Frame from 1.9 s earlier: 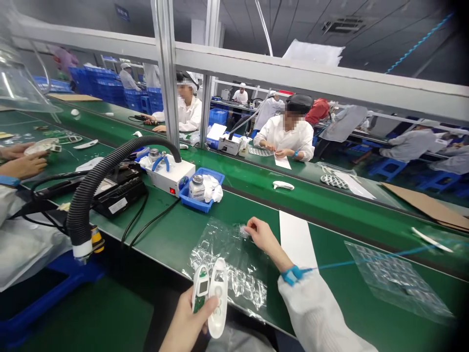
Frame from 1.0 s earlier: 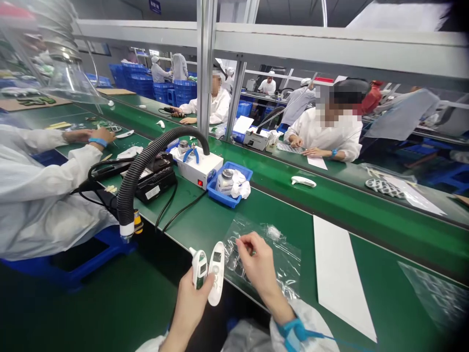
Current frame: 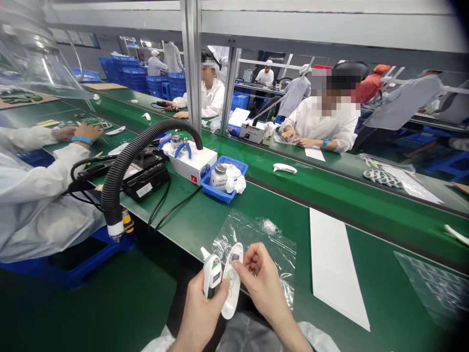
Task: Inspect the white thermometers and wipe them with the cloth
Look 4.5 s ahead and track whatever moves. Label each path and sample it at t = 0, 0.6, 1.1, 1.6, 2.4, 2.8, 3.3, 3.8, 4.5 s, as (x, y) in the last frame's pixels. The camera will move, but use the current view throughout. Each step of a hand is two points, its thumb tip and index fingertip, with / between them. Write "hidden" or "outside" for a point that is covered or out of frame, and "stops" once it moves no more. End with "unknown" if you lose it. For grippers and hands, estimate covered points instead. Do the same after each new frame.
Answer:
white thermometer body with green circuit board: (212, 274) (98, 282) (111, 271) (142, 293) (207, 284) (227, 282) (261, 317) (290, 286) (318, 257)
white thermometer front cover: (232, 281) (117, 261) (126, 259) (161, 280) (216, 294) (234, 288) (270, 323) (297, 292) (324, 262)
small clear display window: (235, 259) (112, 253) (121, 249) (158, 262) hidden hidden hidden hidden hidden
left hand: (230, 277)/(227, 275) (82, 269)/(115, 266) (98, 256)/(124, 262) (130, 277)/(155, 279) (216, 285)/(215, 271) (239, 288)/(233, 272) (266, 321)/(262, 308) unknown
right hand: (235, 260)/(245, 262) (123, 241)/(121, 260) (128, 241)/(125, 262) (167, 265)/(151, 281) (219, 315)/(213, 279) (233, 313)/(226, 283) (282, 318)/(264, 292) (328, 314)/(313, 294) (347, 284)/(347, 293)

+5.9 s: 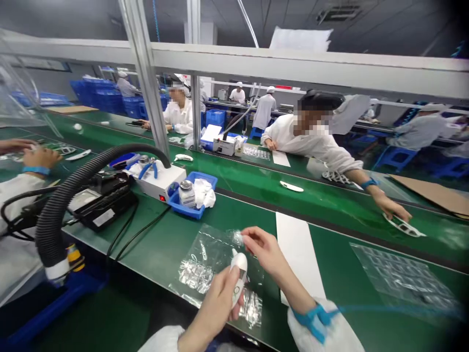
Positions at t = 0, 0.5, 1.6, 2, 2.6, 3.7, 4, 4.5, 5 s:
white thermometer body with green circuit board: (236, 278) (179, 253) (176, 250) (179, 259) (184, 263) (185, 265) (183, 259) (177, 255) (213, 252)
white thermometer front cover: (239, 280) (184, 255) (181, 251) (184, 261) (187, 266) (188, 268) (188, 260) (182, 256) (214, 252)
white wiping cloth: (204, 193) (207, 193) (182, 213) (181, 245) (188, 248) (195, 247) (215, 216) (204, 189) (204, 189)
left hand: (240, 265)/(247, 280) (189, 256)/(192, 251) (184, 256)/(186, 247) (187, 267)/(191, 253) (191, 272)/(197, 260) (193, 270)/(197, 259) (190, 267)/(193, 254) (182, 256)/(183, 243) (210, 241)/(221, 265)
right hand: (240, 234)/(242, 234) (213, 181)/(215, 187) (183, 217)/(172, 218) (185, 250)/(175, 254) (193, 257)/(182, 263) (203, 245)/(192, 249) (211, 195)/(212, 197) (218, 196)/(222, 190) (227, 239)/(225, 235)

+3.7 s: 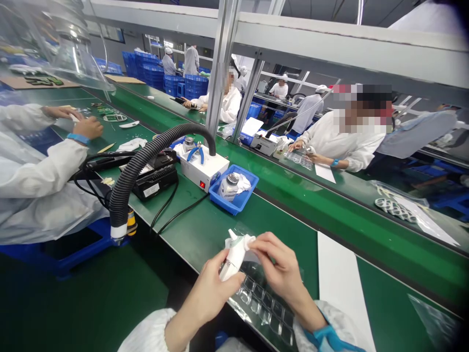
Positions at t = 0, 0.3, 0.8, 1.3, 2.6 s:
white thermometer body with green circuit board: (232, 262) (228, 255) (223, 249) (259, 259) (297, 292)
white thermometer front cover: (235, 267) (234, 258) (227, 252) (259, 259) (296, 292)
white wiping cloth: (241, 246) (266, 220) (245, 185) stops
left hand: (242, 272)/(244, 260) (237, 266)/(237, 252) (232, 254)/(226, 237) (264, 247)/(268, 275) unknown
right hand: (257, 249)/(247, 250) (272, 198)/(271, 201) (265, 197)/(269, 192) (285, 252)/(275, 244) (320, 296)/(305, 279)

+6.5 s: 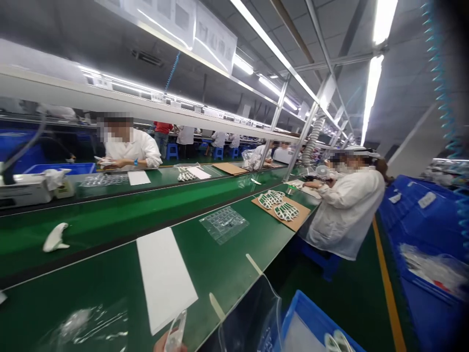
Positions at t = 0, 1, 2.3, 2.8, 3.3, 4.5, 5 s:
white thermometer body with green circuit board: hidden (78, 288) outside outside hidden hidden hidden

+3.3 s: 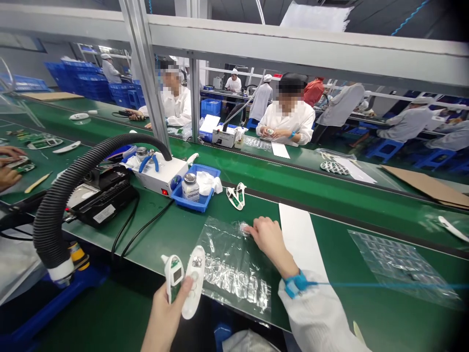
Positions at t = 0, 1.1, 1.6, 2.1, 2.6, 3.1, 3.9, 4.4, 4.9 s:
white thermometer body with green circuit board: (174, 277) (149, 303) (183, 275) (199, 274) (222, 283) (229, 294) (207, 305) (39, 350) (38, 337)
white thermometer front cover: (193, 282) (172, 307) (208, 286) (216, 286) (240, 294) (248, 307) (229, 311) (74, 308) (65, 310)
small clear display window: hidden hidden hidden hidden (262, 290) (256, 282) (232, 285) (68, 296) (58, 298)
left hand: (194, 280)/(193, 280) (171, 301)/(166, 297) (207, 277)/(200, 263) (218, 275)/(215, 273) (239, 286)/(234, 294) (248, 303)/(242, 306) (226, 306)/(225, 304) (20, 338)/(64, 318) (17, 325)/(63, 316)
right hand: (247, 228)/(252, 235) outside (268, 322)/(259, 307) (275, 346)/(272, 348) (269, 289)/(268, 296) (260, 283)/(263, 296) (231, 295)/(235, 286) (78, 285)/(81, 308) (69, 286)/(69, 315)

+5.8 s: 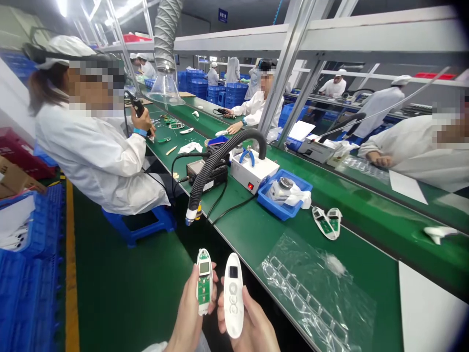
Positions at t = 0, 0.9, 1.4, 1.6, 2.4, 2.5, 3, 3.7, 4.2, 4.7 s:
white thermometer body with green circuit board: (204, 282) (254, 288) outside outside outside outside outside outside (371, 322) (457, 233)
white thermometer front cover: (234, 294) (261, 294) outside outside outside outside outside outside (371, 325) (457, 236)
left hand: (198, 264)/(213, 266) (268, 297)/(259, 279) unknown
right hand: (243, 284)/(222, 295) (267, 327)/(249, 290) outside unknown

